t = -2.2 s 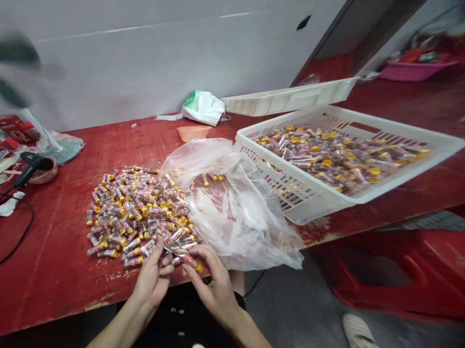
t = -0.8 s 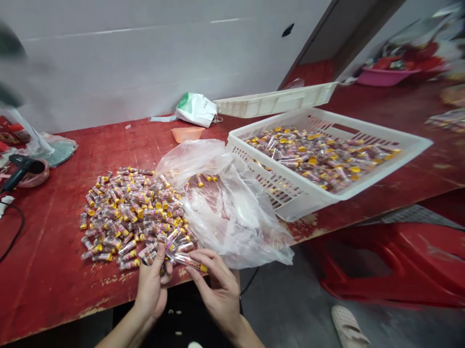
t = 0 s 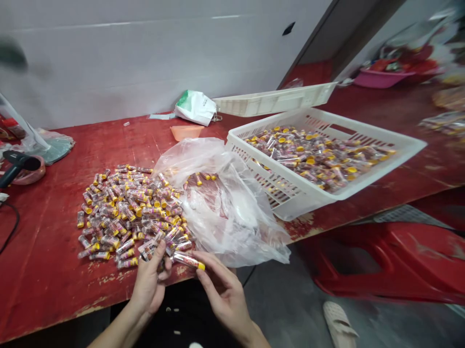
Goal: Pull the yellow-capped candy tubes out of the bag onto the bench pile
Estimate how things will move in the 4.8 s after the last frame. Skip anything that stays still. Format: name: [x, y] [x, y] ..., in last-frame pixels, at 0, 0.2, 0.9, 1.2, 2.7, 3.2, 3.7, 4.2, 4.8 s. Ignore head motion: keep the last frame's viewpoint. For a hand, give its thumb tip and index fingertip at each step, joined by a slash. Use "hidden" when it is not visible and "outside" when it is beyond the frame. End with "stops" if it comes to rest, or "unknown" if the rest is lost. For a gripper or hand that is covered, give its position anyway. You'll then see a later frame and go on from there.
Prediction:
bunch of printed plastic sleeves: [158, 254] [153, 250] [156, 253] [155, 256] hidden hidden [115, 252] [175, 273] [152, 286]
yellow-capped candy tube: hidden hidden hidden hidden hidden hidden [187, 179] [205, 227] [180, 261]
right hand: [199, 270]/[190, 255] [201, 269]/[194, 254] [198, 276]/[191, 258] [197, 278]/[191, 261] [181, 175]/[183, 171] [146, 187]/[147, 182] [181, 175]/[183, 172] [202, 231]/[199, 220] [174, 261]/[173, 263]

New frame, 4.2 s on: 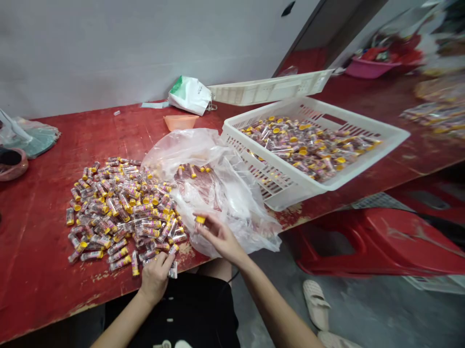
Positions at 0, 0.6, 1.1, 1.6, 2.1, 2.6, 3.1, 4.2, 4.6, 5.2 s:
bunch of printed plastic sleeves: [170, 269] [146, 283] [137, 265] [144, 276] [145, 266] [151, 263] [148, 266] [150, 264] stops
yellow-capped candy tube: [200, 222] [174, 257] [174, 247] [160, 266] [178, 250] [182, 247] [183, 253] [184, 263] [174, 268] [168, 259]
left hand: [166, 263]/[176, 252] [155, 274]/[156, 277] [147, 258]/[150, 257] [140, 253]/[146, 244] [153, 249]/[148, 253] [155, 244]/[152, 245] [154, 245]/[152, 249] [157, 245]/[156, 255] [156, 244]/[158, 252] [170, 257]/[169, 264]
right hand: [197, 227]/[193, 215] [168, 257]/[168, 258] [166, 243]/[170, 245] [147, 271]/[154, 270] [164, 251]/[164, 246] [183, 249]/[184, 235] [187, 253]/[190, 242] [190, 270]/[190, 257] [192, 281]/[183, 276] [182, 265]/[177, 261]

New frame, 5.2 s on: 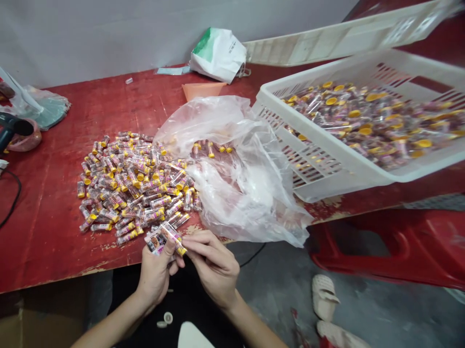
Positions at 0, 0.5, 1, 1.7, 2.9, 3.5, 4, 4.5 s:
bunch of printed plastic sleeves: [155, 241] [155, 237] [149, 231] [158, 236] [152, 238] [155, 225] [156, 221] [152, 218]
yellow-capped candy tube: hidden hidden [213, 149] [196, 230] [180, 238] [175, 224] [185, 199] hidden
left hand: [176, 238]/[174, 244] [153, 220]/[160, 219] [151, 215]/[151, 215] [158, 218]/[154, 219] [168, 226]/[164, 224] [173, 220]/[168, 219] [158, 203]/[159, 201] [154, 204]/[152, 203]
right hand: [188, 247]/[183, 243] [194, 198]/[189, 195] [198, 150]/[200, 149] [194, 233]/[194, 228] [198, 248]/[188, 225] [189, 229]/[182, 223] [194, 204]/[187, 200] [188, 159]/[191, 156]

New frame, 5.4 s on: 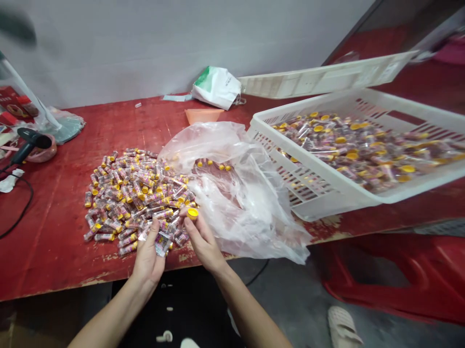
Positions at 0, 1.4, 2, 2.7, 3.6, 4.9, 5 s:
yellow-capped candy tube: [191, 217] [204, 238] [192, 243] [188, 243] [188, 246] [201, 241] [200, 251]
left hand: [161, 217]/[158, 217] [160, 219]/[163, 221] [160, 223]/[158, 220] [161, 229]/[156, 226] [170, 231]/[164, 224] [174, 240]/[173, 238] [176, 243]/[173, 238]
right hand: [185, 219]/[180, 216] [209, 238]/[207, 226] [184, 237]/[188, 244] [178, 235]/[177, 246] [180, 232]/[184, 248] [204, 241]/[201, 232] [203, 253]/[200, 243]

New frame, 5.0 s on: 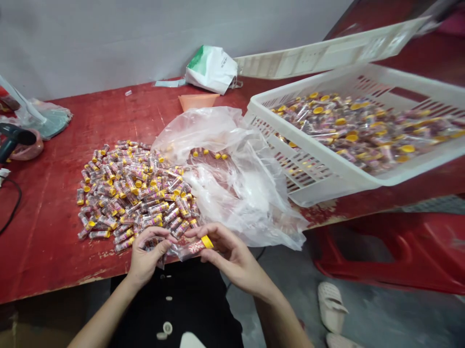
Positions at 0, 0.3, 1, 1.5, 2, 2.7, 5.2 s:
yellow-capped candy tube: [195, 247] [198, 243] [193, 244] [201, 233] [200, 242] [199, 235] hidden
left hand: [171, 240]/[169, 235] [172, 240]/[167, 226] [175, 238]/[166, 224] [165, 234]/[163, 227] [176, 234]/[171, 236] [172, 230]/[167, 237] [154, 242]/[161, 240]
right hand: [199, 249]/[196, 239] [203, 240]/[203, 235] [188, 244]/[186, 244] [196, 233]/[189, 234] [186, 238]/[184, 236] [200, 237]/[201, 218] [190, 157]/[194, 154]

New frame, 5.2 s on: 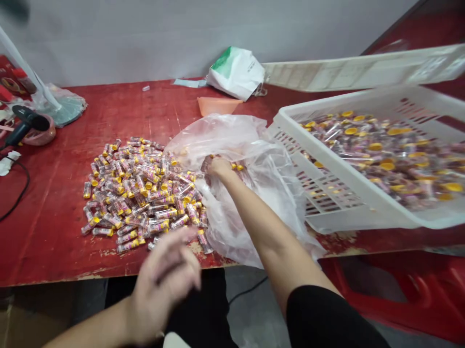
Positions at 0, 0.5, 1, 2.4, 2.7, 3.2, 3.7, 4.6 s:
bunch of printed plastic sleeves: hidden [162, 248] [148, 247] [157, 249] [157, 246] [158, 245] [161, 246] [168, 239]
yellow-capped candy tube: [208, 166] [187, 235] [193, 230] [189, 273] [205, 248] [206, 252] [202, 255] [186, 238]
left hand: [165, 253]/[172, 251] [166, 228]/[166, 222] [156, 223]/[151, 227] [167, 228]/[164, 223] [167, 228]/[162, 225] [171, 229]/[167, 229] [174, 231]/[173, 229] [192, 243]/[179, 219]
right hand: [204, 162]/[209, 159] [170, 237]/[172, 236] [187, 240]/[179, 229] [189, 269]/[179, 245] [211, 250]/[210, 235] [212, 256]/[216, 244] [215, 263]/[212, 248] [202, 248]/[199, 243]

